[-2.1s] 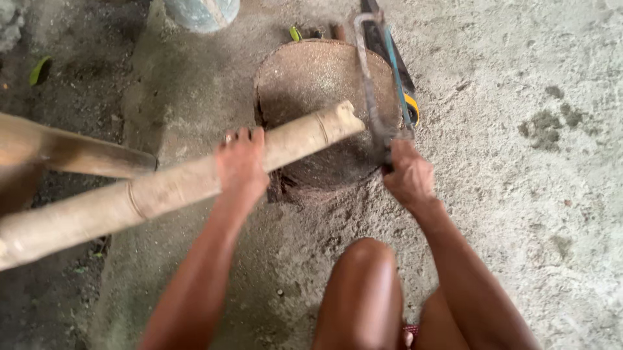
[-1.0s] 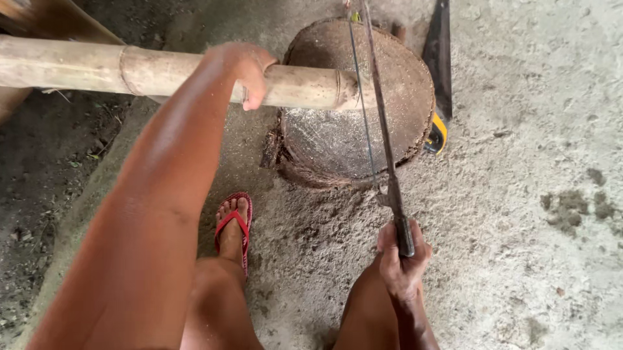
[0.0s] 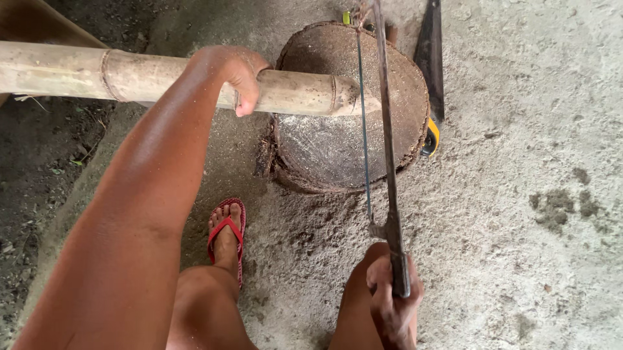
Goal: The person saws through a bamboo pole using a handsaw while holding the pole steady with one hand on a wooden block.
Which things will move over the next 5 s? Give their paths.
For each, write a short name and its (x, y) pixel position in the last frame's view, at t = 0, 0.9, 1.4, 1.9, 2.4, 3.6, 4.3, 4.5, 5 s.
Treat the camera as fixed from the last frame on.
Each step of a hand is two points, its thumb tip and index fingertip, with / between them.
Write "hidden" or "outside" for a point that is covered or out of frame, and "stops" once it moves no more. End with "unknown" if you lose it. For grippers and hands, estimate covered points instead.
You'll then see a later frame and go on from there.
pale bamboo pole: (165, 80) (180, 93) (184, 88) (188, 75) (186, 84) (188, 82) (189, 74) stops
hacksaw with blue blade: (382, 146) (366, 116) (375, 74) (357, 135) (375, 66) (383, 128) (374, 136) (368, 161) (364, 122)
left hand: (237, 117)/(261, 85) (271, 122)/(289, 78) (273, 111)/(286, 83) (267, 107)/(281, 80) (268, 109)/(282, 84) (268, 104)/(285, 76) (270, 105)/(285, 73) (271, 104)/(286, 73) (267, 108)/(279, 76)
right hand: (385, 267)/(383, 265) (357, 199)/(358, 211) (370, 160)/(365, 168) (341, 227)/(341, 241) (384, 188)/(376, 174) (370, 223)/(368, 237) (365, 240)/(364, 253) (366, 230)/(367, 229) (356, 207)/(350, 217)

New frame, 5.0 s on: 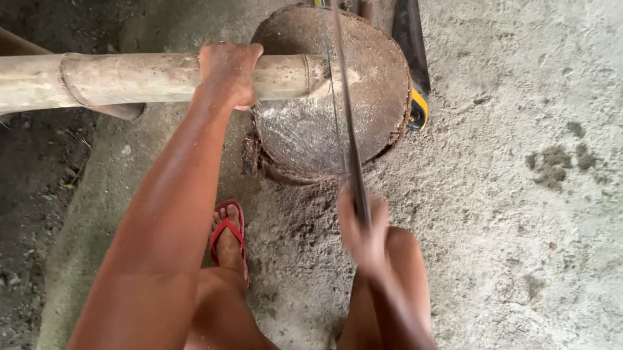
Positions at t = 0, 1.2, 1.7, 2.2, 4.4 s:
hacksaw with blue blade: (343, 102) (342, 58) (364, 148) (354, 123) (357, 110)
right hand: (345, 190)/(342, 200) (345, 142)/(346, 157) (385, 271)/(383, 254) (370, 221)/(370, 219) (373, 174)/(367, 170)

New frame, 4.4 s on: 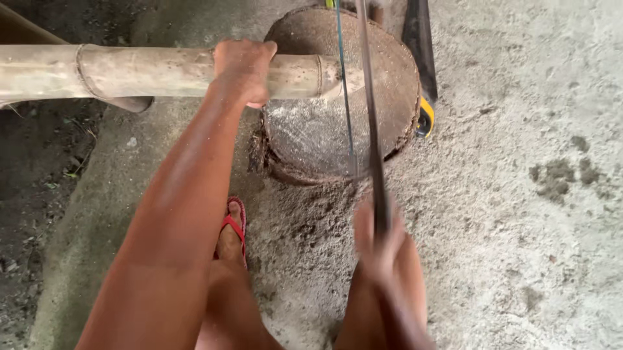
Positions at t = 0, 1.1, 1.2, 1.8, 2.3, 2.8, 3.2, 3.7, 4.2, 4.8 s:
pale bamboo pole: (165, 72) (163, 71) (169, 71) (163, 69) (148, 71) (130, 75) (141, 70) (158, 63) (162, 60) (169, 69)
hacksaw with blue blade: (365, 112) (364, 115) (367, 53) (363, 46) (361, 13) (357, 13) (356, 26) (371, 171) (368, 57) (375, 124)
left hand: (253, 99)/(259, 64) (246, 100)/(264, 66) (247, 99)/(266, 66) (253, 104)/(269, 66) (259, 102)/(272, 67) (272, 88)/(280, 57) (266, 88)/(274, 52) (256, 91)/(264, 61) (261, 93)/(264, 54) (261, 80)/(270, 59)
right hand: (379, 176)/(373, 172) (389, 195)/(386, 195) (389, 159)/(383, 156) (373, 123)/(366, 147) (371, 96)/(366, 120) (372, 99)/(366, 92) (375, 118)/(363, 131) (383, 216)/(372, 232) (372, 142)/(366, 160) (383, 214)/(376, 207)

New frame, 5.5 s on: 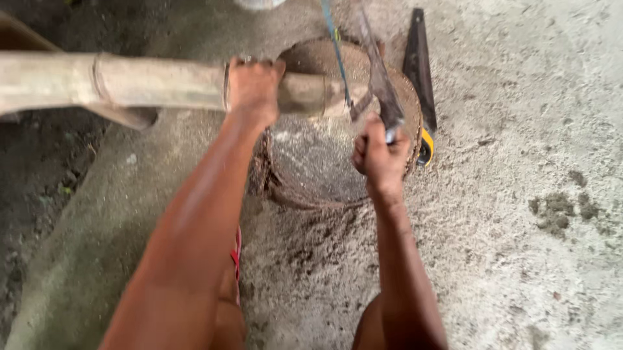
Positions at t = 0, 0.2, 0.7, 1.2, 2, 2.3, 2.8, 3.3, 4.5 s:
pale bamboo pole: (175, 85) (170, 78) (171, 72) (172, 85) (176, 92) (174, 93) (170, 86) (172, 84) (173, 76)
hacksaw with blue blade: (360, 53) (362, 154) (363, 162) (364, 156) (378, 125) (358, 82) (359, 79) (355, 71) (363, 102)
left hand: (295, 116)/(271, 78) (264, 104)/(268, 70) (267, 109)/(273, 72) (263, 106)/(273, 78) (282, 101)/(277, 78) (280, 110)/(270, 81) (276, 94)/(270, 73) (258, 112)/(267, 75) (270, 110)/(274, 65)
right hand: (371, 145)/(363, 154) (359, 240)/(358, 242) (363, 256)/(359, 256) (367, 238)/(361, 249) (374, 187)/(371, 199) (361, 172)/(362, 188) (357, 154)/(354, 169) (353, 139)/(348, 149) (359, 198)/(375, 170)

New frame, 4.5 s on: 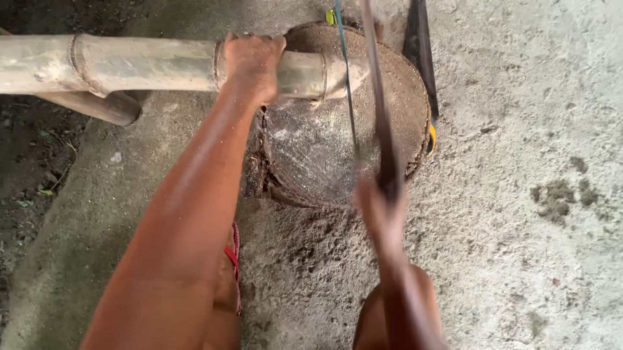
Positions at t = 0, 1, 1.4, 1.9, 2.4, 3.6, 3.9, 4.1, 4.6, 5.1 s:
pale bamboo pole: (165, 64) (172, 69) (174, 63) (175, 83) (176, 79) (178, 65) (183, 69) (179, 61) stops
hacksaw with blue blade: (370, 87) (379, 80) (377, 60) (364, 136) (364, 105) (374, 195) (366, 85) (382, 80) (401, 126) (378, 123)
left hand: (271, 98)/(273, 49) (262, 102)/(280, 62) (292, 102)/(274, 61) (298, 116)/(285, 88) (276, 104)/(286, 72) (272, 80)/(277, 33) (288, 63)/(286, 30) (279, 71)/(278, 40) (268, 76)/(276, 43) (262, 69)/(271, 45)
right hand: (366, 189)/(383, 160) (373, 175)/(381, 150) (359, 136)/(361, 150) (334, 243)/(341, 248) (338, 195)/(333, 202) (356, 282)/(359, 278) (352, 175)/(357, 189) (358, 165)/(358, 175) (371, 236)/(372, 236) (362, 231)/(363, 235)

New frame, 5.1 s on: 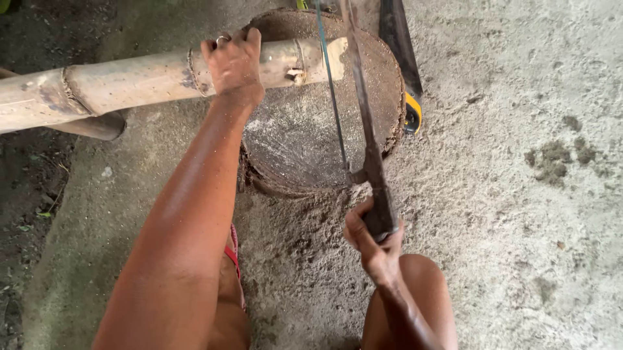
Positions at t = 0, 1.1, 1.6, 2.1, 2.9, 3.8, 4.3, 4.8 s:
pale bamboo pole: (160, 78) (157, 77) (157, 88) (163, 89) stops
hacksaw with blue blade: (354, 112) (352, 135) (351, 125) (354, 120) (362, 161) (364, 107) (362, 124) (370, 137)
left hand: (242, 76)/(247, 52) (251, 66)/(252, 55) (265, 90)/(260, 52) (272, 92)/(269, 62) (257, 92)/(262, 57) (261, 97)/(263, 53) (263, 93)/(268, 53) (262, 88)/(270, 48)
right hand: (353, 216)/(355, 219) (353, 237)/(355, 239) (378, 191)/(361, 200) (355, 211)/(358, 211) (364, 260)/(368, 259) (367, 198)/(369, 202) (358, 214)/(363, 227) (368, 239)/(374, 242)

